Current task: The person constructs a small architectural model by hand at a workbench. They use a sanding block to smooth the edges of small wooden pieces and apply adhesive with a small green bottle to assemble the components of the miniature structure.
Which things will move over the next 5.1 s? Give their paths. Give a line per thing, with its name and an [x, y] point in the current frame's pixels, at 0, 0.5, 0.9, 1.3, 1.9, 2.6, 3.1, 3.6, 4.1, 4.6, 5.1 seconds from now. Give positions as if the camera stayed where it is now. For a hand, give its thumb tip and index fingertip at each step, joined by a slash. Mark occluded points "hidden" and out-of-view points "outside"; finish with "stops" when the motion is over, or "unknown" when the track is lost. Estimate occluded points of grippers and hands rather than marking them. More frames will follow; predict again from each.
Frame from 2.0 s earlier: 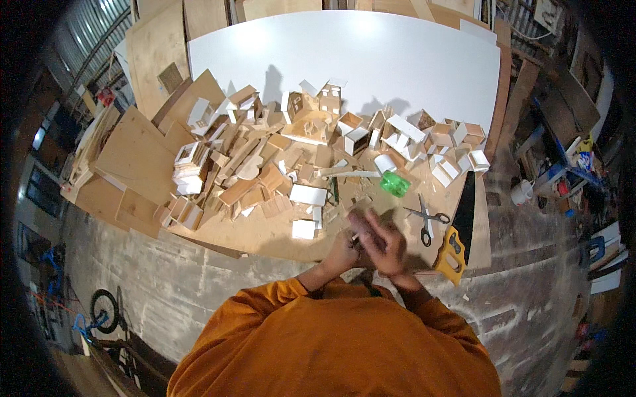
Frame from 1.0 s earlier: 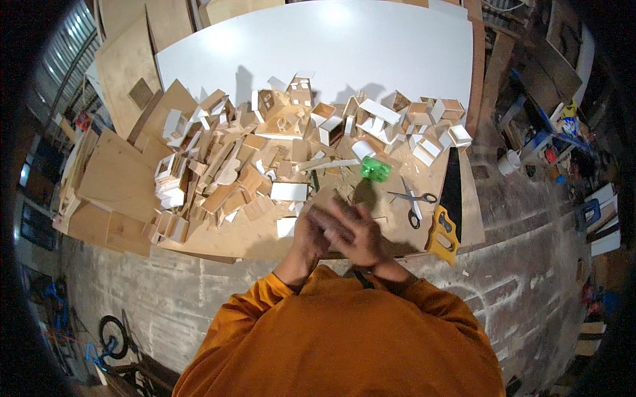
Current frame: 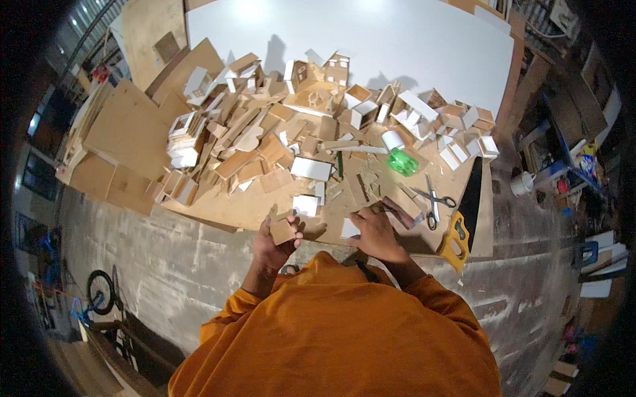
reddish-brown sanding block: [400, 211] [400, 211] [400, 211] [400, 211] [395, 206] [426, 204] [382, 206] stops
small brown wooden piece: [282, 231] [277, 239] [286, 231] [303, 236] [322, 242] [311, 233] [307, 232] [303, 235] [307, 229] [336, 230] [376, 237]
white-faced square plywood piece: [351, 228] [307, 205] [299, 219] [316, 233] [328, 242] [322, 233] [318, 230] [317, 231] [322, 223] [351, 226] [393, 237]
white-faced square plywood piece: [305, 205] [297, 210] [292, 220] [314, 232] [334, 240] [325, 231] [319, 229] [315, 230] [322, 221] [360, 224] [412, 229]
left hand: [265, 214]/[290, 218] [262, 223]/[286, 224] [275, 218]/[298, 218] [303, 220]/[316, 222] [319, 224]/[333, 234] [307, 214]/[333, 221] [304, 215]/[325, 221] [298, 218]/[318, 220] [317, 232]/[323, 223] [352, 237]/[349, 217] [383, 235]/[386, 231]
right hand: [352, 240]/[351, 214] [309, 218]/[305, 195] [301, 235]/[291, 203] [312, 248]/[309, 214] [371, 228]/[384, 193] [438, 200]/[426, 194] [382, 219]/[386, 194] [324, 246]/[316, 209] [331, 239]/[326, 205] [358, 245]/[354, 209] [398, 248]/[398, 216]

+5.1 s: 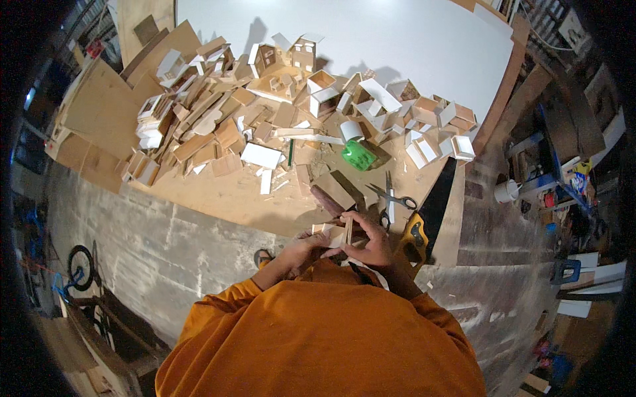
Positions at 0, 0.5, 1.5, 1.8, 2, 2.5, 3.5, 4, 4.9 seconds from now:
reddish-brown sanding block: [332, 197] [332, 197] [332, 197] [332, 197] [332, 197] [332, 197] [291, 174] [264, 136] [283, 139]
small brown wooden piece: [322, 233] [298, 221] [251, 195] [241, 190] [240, 188] [234, 186] [249, 165] [245, 152] [253, 150]
white-faced square plywood piece: [339, 235] [316, 239] [261, 194] [273, 181] [274, 180] [283, 176] hidden hidden [270, 183]
white-faced square plywood piece: [349, 231] [322, 220] [269, 196] [282, 186] [281, 183] [275, 192] hidden hidden [268, 186]
left hand: [328, 232]/[335, 228] [309, 222]/[324, 227] [250, 191]/[267, 188] [238, 184]/[257, 180] [238, 183]/[257, 178] [242, 179]/[249, 181] [257, 177]/[267, 165] [257, 157]/[264, 147] [263, 159]/[270, 153]
right hand: [343, 248]/[346, 213] [312, 256]/[318, 220] [265, 212]/[266, 177] [278, 198]/[281, 168] [278, 197]/[280, 164] [287, 185]/[292, 166] [279, 188]/[296, 154] [257, 146]/[275, 115] [277, 148]/[290, 118]

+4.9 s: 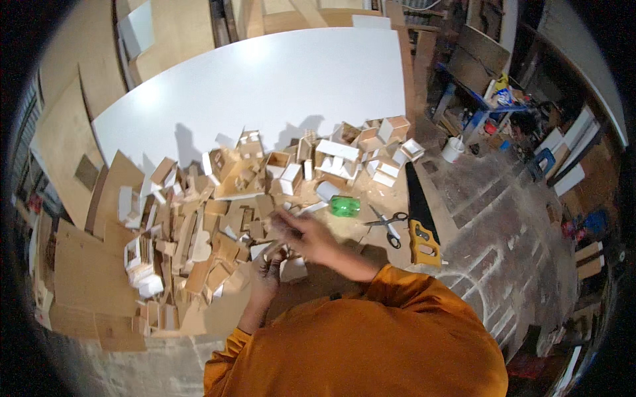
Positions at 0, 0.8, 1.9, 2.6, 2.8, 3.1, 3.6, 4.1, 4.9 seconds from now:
reddish-brown sanding block: [284, 228] [324, 245] [426, 285] [433, 253] [427, 251] [424, 244] [366, 248] [366, 277] [367, 261]
small brown wooden piece: [272, 251] [302, 253] [397, 278] [365, 264] [340, 246] [350, 239] stops
white-faced square plywood piece: [293, 268] [293, 268] [293, 268] [293, 268] [293, 268] [289, 268] [330, 267] [334, 281] [355, 275]
left hand: [280, 254]/[280, 245] [284, 247]/[300, 240] [393, 264]/[400, 256] [359, 266]/[354, 266] [339, 245]/[323, 237] [293, 272]/[279, 255] [331, 268]/[326, 253] [347, 266]/[341, 255] [352, 271]/[348, 265]
right hand: [284, 238]/[279, 208] [316, 261]/[317, 226] [412, 286]/[409, 256] [421, 257]/[416, 233] [418, 259]/[412, 233] [416, 252]/[413, 226] [357, 256]/[346, 227] [356, 277]/[340, 251] [355, 271]/[343, 245]

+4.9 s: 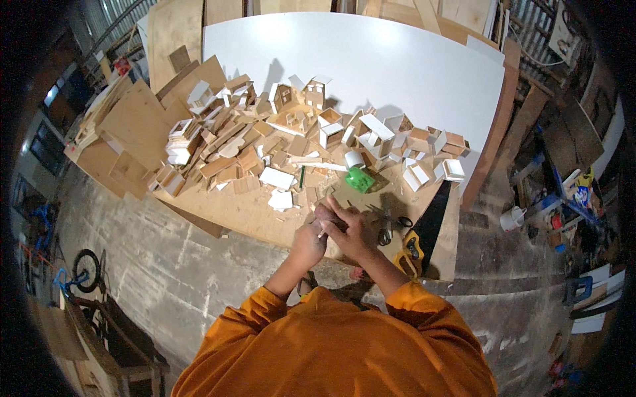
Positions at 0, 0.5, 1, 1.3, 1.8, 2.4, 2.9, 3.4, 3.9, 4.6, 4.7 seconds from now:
reddish-brown sanding block: [330, 217] [335, 233] [379, 227] [380, 227] [388, 227] [355, 231] [342, 232] stops
black-handled scissors: [389, 221] [389, 221] [389, 221] [389, 221] [389, 221] [389, 221] [389, 221] [387, 220] [384, 219] [348, 255] [350, 255]
white-faced square plywood piece: [321, 231] [321, 239] [326, 218] [347, 223] [359, 224] [342, 235] [319, 240] [334, 252] [323, 250] [338, 260] [340, 260]
left hand: [326, 233]/[328, 228] [334, 232]/[333, 227] [313, 205]/[333, 204] [339, 213]/[343, 205] [351, 233]/[348, 224] [340, 239]/[346, 227] [312, 236]/[327, 230] [329, 239]/[335, 238] [315, 242]/[318, 235] [332, 247]/[336, 243] [334, 248]/[338, 244]
right hand: [323, 229]/[329, 201] [330, 234]/[332, 204] [371, 229]/[367, 208] [359, 233]/[370, 202] [381, 225]/[373, 212] [340, 238]/[347, 214] [396, 240]/[404, 217] [389, 243]/[396, 224] [389, 236]/[394, 222] [356, 275]/[353, 247] [355, 276]/[353, 247]

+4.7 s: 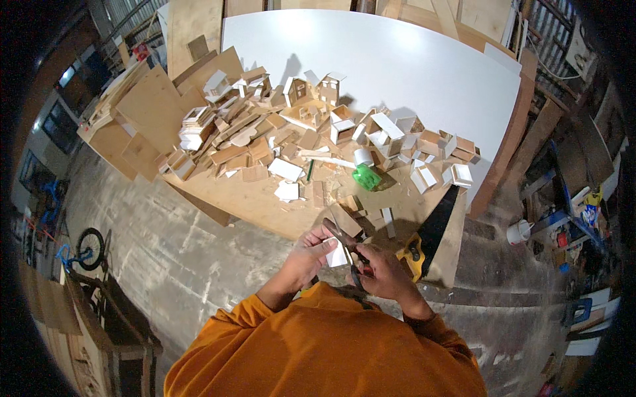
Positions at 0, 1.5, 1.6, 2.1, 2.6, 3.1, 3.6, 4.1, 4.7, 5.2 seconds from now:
black-handled scissors: [348, 248] [365, 265] [366, 269] [364, 283] [359, 287] [356, 292] [354, 293] [353, 292] [378, 241] [384, 213]
white-faced square plywood piece: [338, 252] [337, 257] [338, 261] [331, 271] [330, 277] [328, 283] [326, 281] [327, 278] [325, 262] [306, 251]
left hand: [334, 241]/[338, 236] [341, 257]/[344, 253] [342, 261]/[345, 257] [336, 274]/[336, 272] [338, 285]/[339, 279] [336, 290]/[336, 286] [336, 290]/[335, 288] [335, 290]/[334, 286] [327, 260]/[334, 258] [310, 251]/[317, 245]
right hand: [352, 271]/[353, 241] [362, 286]/[367, 266] [363, 291]/[367, 268] [365, 309]/[367, 286] [361, 314]/[366, 285] [362, 319]/[363, 287] [355, 321]/[361, 291] [358, 320]/[363, 289] [376, 260]/[381, 243] [389, 224]/[392, 221]

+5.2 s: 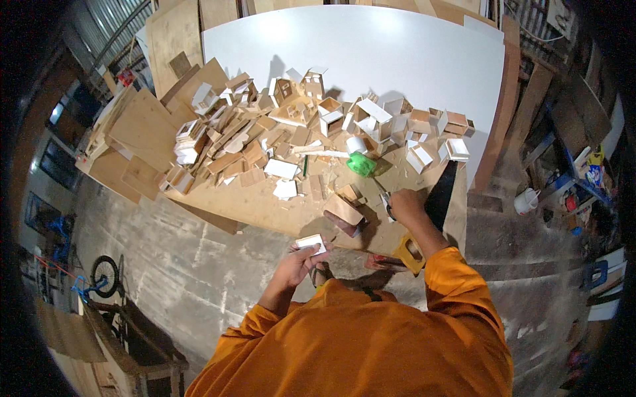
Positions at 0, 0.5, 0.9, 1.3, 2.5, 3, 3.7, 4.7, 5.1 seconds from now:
reddish-brown sanding block: [344, 215] [344, 215] [337, 216] [306, 223] [309, 218] [328, 202] [358, 211] [361, 232] [357, 248]
white-faced square plywood piece: [311, 245] [304, 237] [312, 231] [307, 217] hidden [318, 213] [317, 203] [343, 241] hidden
left hand: [315, 245]/[322, 238] [307, 237]/[310, 229] [316, 230]/[318, 224] [326, 227]/[326, 219] [324, 212]/[322, 205] [328, 207]/[328, 203] [302, 193]/[324, 182] [352, 242]/[358, 229] [356, 233]/[355, 226]
right hand: [393, 208]/[396, 205] [389, 208]/[390, 201] [344, 229]/[345, 202] [313, 232]/[306, 204] [316, 223]/[307, 191] [324, 215]/[318, 181] [360, 212]/[357, 191] [355, 241]/[354, 206] [355, 246]/[350, 218]

